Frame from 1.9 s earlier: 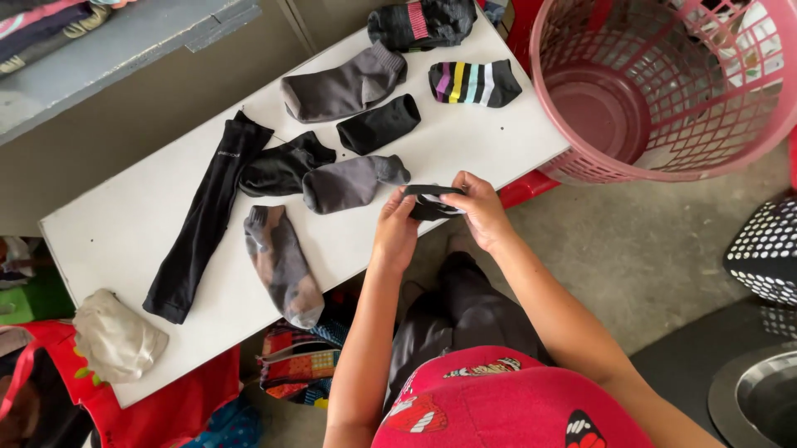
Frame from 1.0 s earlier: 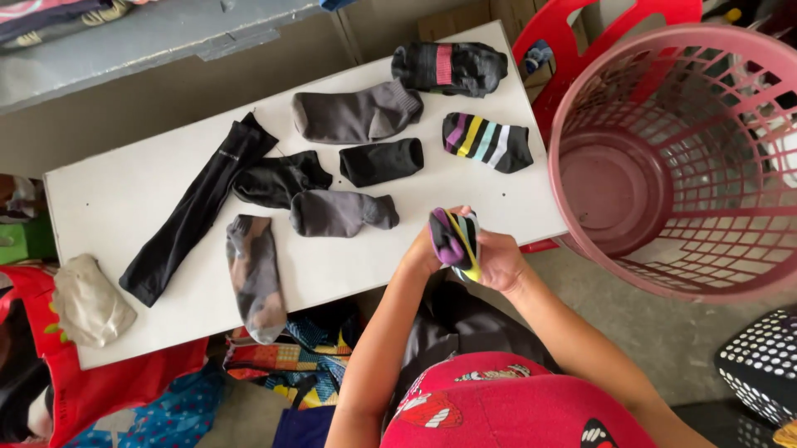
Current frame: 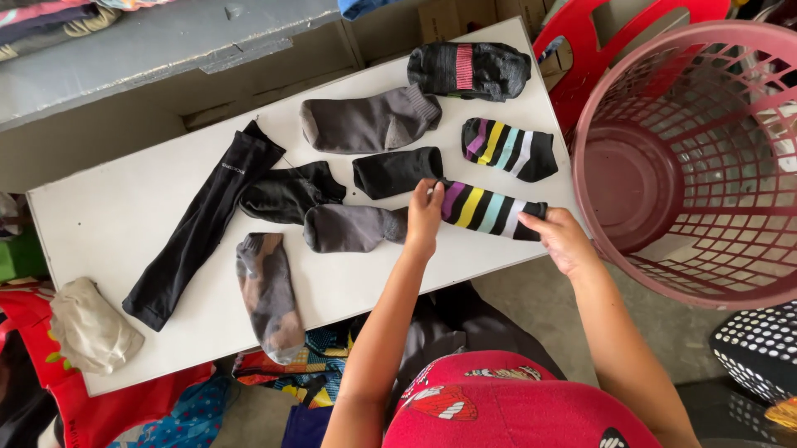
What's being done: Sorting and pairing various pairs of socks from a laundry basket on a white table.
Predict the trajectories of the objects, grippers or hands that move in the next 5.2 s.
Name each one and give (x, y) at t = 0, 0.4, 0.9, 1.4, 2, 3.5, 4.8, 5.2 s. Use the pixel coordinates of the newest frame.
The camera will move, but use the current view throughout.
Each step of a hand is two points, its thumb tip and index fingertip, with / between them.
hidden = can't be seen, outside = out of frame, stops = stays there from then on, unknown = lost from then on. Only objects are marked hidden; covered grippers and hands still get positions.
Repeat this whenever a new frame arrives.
narrow black sock with colored stripes: (491, 212) (482, 208) (466, 199) stops
slim black sock: (397, 172) (397, 172) (382, 170) (409, 189) (399, 200) (409, 182) (413, 199) (413, 187)
left hand: (440, 182)/(443, 188) (440, 186)/(433, 178) (345, 225)/(340, 212) (377, 209)/(371, 197) (360, 201)/(361, 200) (393, 190)/(395, 186) (423, 213)/(420, 196) (372, 180)/(361, 174)
right hand: (523, 216)/(528, 223) (518, 211)/(533, 196) (413, 166)/(425, 137) (428, 184)/(430, 175) (449, 179)/(445, 171) (442, 184)/(441, 176) (428, 177)/(425, 189) (409, 179)/(399, 173)

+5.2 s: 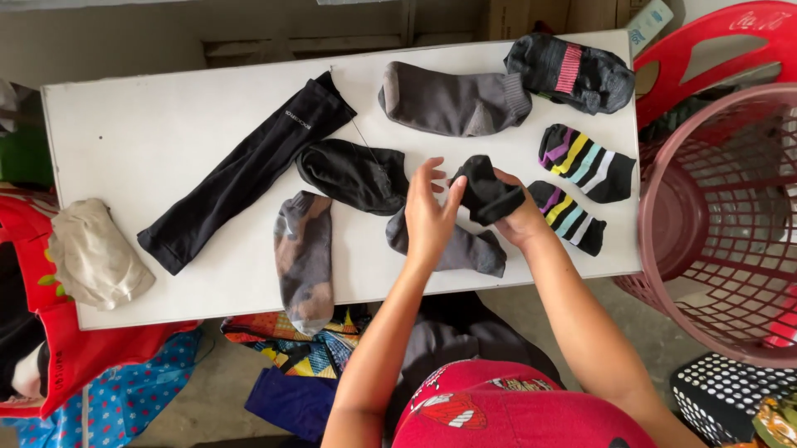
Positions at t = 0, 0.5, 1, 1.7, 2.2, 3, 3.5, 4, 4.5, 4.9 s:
slim black sock: (487, 190) (471, 182) (466, 199) (477, 186) stops
plain grey ankle sock: (458, 248) (458, 248) (458, 248) (453, 244) (453, 249) (459, 240) (454, 232) (456, 232) (467, 235) (458, 241)
grey sock with tan patches: (453, 101) (453, 101) (453, 101) (453, 101) (453, 101) (453, 101) (439, 79) (440, 57) (491, 80) (479, 182)
left hand: (460, 177)/(446, 167) (373, 173)/(383, 177) (396, 184)/(406, 188) (417, 211)/(401, 189) (417, 230)/(420, 214) (385, 243)/(397, 238) (385, 229)/(389, 220) (392, 214)/(393, 208) (419, 211)/(409, 194) (416, 255)/(409, 239)
right hand: (483, 181)/(471, 171) (545, 187)/(540, 173) (523, 184)/(517, 181) (520, 196)/(534, 174) (467, 253)/(464, 219) (485, 193)/(492, 177) (447, 80)/(444, 74) (464, 58)/(456, 63) (539, 91)/(515, 103) (494, 215)/(488, 199)

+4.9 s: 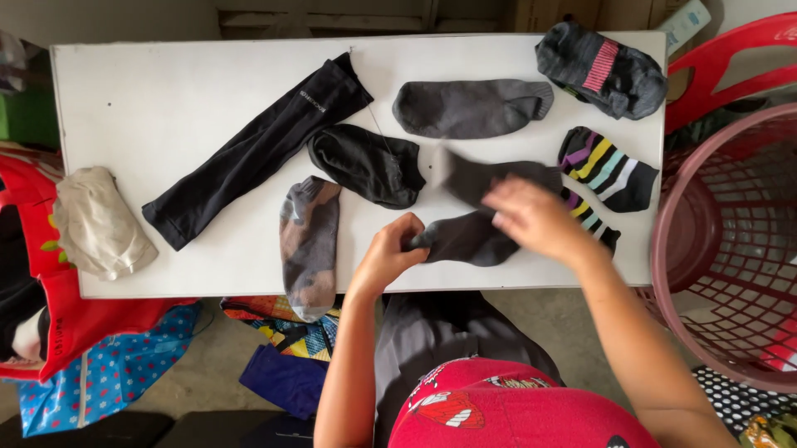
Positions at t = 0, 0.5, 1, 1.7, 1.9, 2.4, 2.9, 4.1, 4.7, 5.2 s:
plain grey ankle sock: (467, 239) (462, 210) (457, 113) (448, 109) (448, 109) (448, 109) (448, 109) hidden hidden hidden
grey sock with tan patches: (493, 180) (480, 203) (480, 203) (480, 203) (458, 206) (513, 231) hidden hidden hidden hidden
grey sock with tan patches: (309, 246) (309, 246) (309, 246) (321, 255) (311, 252) (447, 209) (472, 219) (433, 124) (607, 59) (583, 102)
left hand: (423, 251)/(417, 234) (440, 187)/(427, 147) (398, 111)/(378, 89) (315, 218)/(291, 212) (312, 217)/(304, 214) (492, 250)/(504, 207) (428, 202)/(418, 160) (402, 117)/(369, 102) (566, 13)/outside (581, 134)/(554, 117)
right hand: (505, 215)/(500, 198) (494, 246)/(479, 224) (514, 99)/(530, 75) (443, 163)/(454, 134) (440, 194)/(445, 163) (548, 167)/(507, 177) (511, 228)/(515, 207) (477, 128)/(510, 114) (671, 75)/(696, 71) (624, 185)/(660, 166)

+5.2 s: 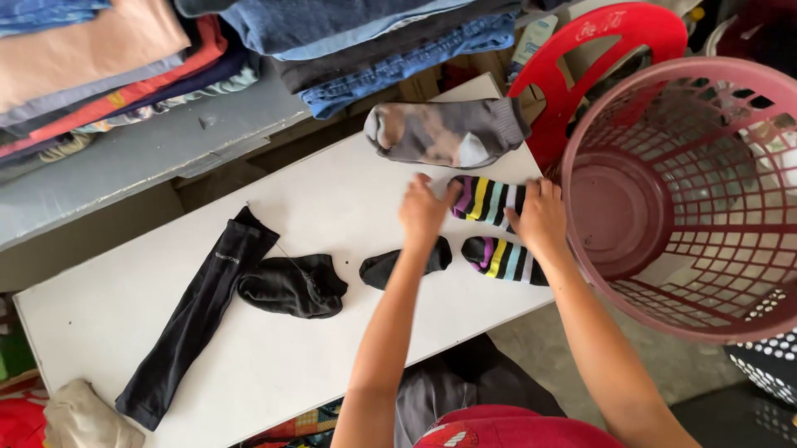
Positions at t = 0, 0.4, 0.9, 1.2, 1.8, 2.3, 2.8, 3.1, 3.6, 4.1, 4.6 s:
wide black sock with colored stripes: (489, 202) (473, 171) (440, 134) (440, 134) (440, 134) (440, 134) hidden hidden hidden hidden hidden
slim black sock: (389, 266) (389, 266) (389, 266) (389, 266) (389, 266) (389, 266) (389, 266) (389, 266) (389, 266) (453, 290) (486, 293)
long black sock with logo: (197, 319) (197, 319) (197, 319) (187, 330) (153, 328) (276, 272) (411, 155) (452, 132) (446, 138) stops
wide black ankle sock: (291, 286) (291, 286) (291, 286) (274, 301) (307, 310) (309, 308) (309, 308) (309, 308) (324, 311) (342, 304) (467, 213)
left hand: (449, 183)/(422, 178) (431, 173)/(414, 171) (247, 262)/(222, 256) (208, 346)/(173, 331) (137, 352)/(124, 341) (291, 298)/(276, 261) (349, 173)/(361, 152) (410, 135)/(387, 129) (324, 295)/(304, 263) (312, 305)/(301, 297) (462, 218)/(465, 189)
right hand: (509, 206)/(529, 179) (493, 186)/(501, 164) (357, 241)/(354, 213) (282, 342)/(257, 312) (296, 346)/(290, 309) (312, 268)/(306, 251) (461, 153)/(449, 133) (501, 129)/(518, 122) (422, 242)/(429, 213) (468, 289)/(467, 275) (518, 204)/(489, 180)

